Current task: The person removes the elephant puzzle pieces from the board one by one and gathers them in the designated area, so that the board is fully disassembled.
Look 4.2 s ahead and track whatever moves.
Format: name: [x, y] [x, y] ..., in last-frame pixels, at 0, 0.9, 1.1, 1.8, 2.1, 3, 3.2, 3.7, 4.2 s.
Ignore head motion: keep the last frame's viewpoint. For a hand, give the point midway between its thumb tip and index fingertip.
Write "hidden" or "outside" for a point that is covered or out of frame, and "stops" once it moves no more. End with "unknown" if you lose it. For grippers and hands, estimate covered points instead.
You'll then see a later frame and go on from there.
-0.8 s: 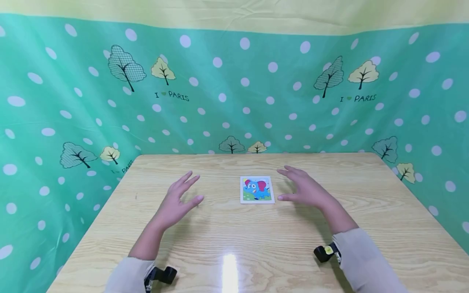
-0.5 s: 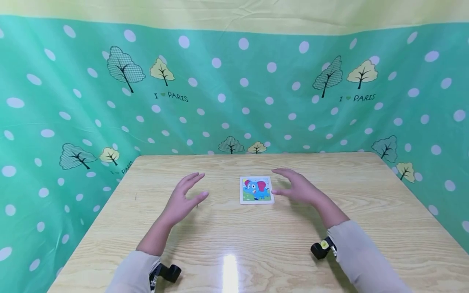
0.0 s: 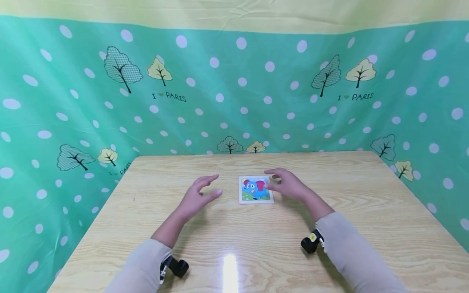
left hand: [217, 184] [236, 181] [239, 182] stops
right hand: [262, 180] [257, 184] [256, 185] [249, 188] stops

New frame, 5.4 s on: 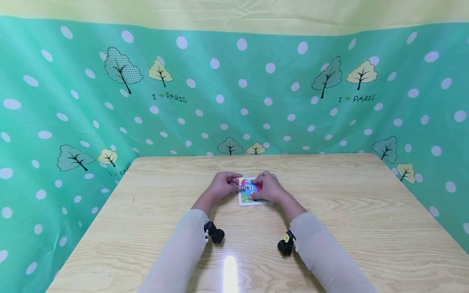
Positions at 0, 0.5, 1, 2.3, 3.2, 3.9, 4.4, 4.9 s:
puzzle corner piece with pink ear: [243, 182] [239, 183] [228, 178] [218, 176] [219, 176] hidden hidden [219, 175]
left hand: [239, 183] [235, 184] [223, 179] [213, 175] [214, 178] [227, 181] [236, 187] [241, 193]

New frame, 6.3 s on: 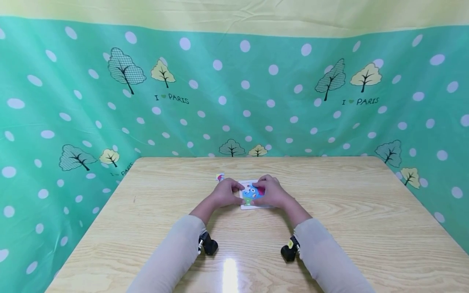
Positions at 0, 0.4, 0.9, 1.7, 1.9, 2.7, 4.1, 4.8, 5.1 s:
puzzle piece with blue trunk: [247, 194] [246, 194] [246, 193] [246, 189] [246, 188] [235, 186] [208, 177] stops
left hand: [242, 197] [241, 196] [241, 193] [241, 187] [239, 186] [229, 187] [201, 178] stops

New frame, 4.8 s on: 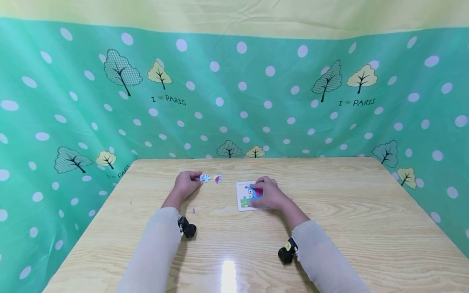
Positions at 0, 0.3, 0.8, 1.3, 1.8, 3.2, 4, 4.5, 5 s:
left hand: [198, 179] [198, 180] [199, 181] [205, 184] [220, 189] [241, 203] [241, 203] [241, 201] [236, 194]

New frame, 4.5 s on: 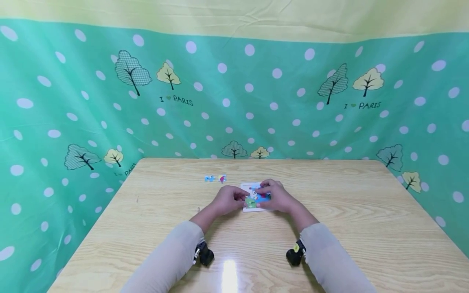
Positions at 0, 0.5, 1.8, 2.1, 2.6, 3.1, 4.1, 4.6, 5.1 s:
green puzzle corner piece: [250, 203] [246, 199] [211, 182] [206, 179] [200, 177] stops
left hand: [245, 201] [241, 194] [204, 181] [201, 180] [194, 178] [191, 179] [192, 178] [200, 182] [214, 188]

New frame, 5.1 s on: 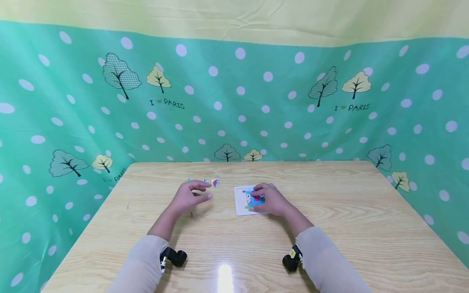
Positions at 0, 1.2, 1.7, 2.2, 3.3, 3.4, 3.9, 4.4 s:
left hand: [207, 192] [234, 188] [240, 186] [240, 190] [242, 193] [242, 192] [237, 189] [234, 187]

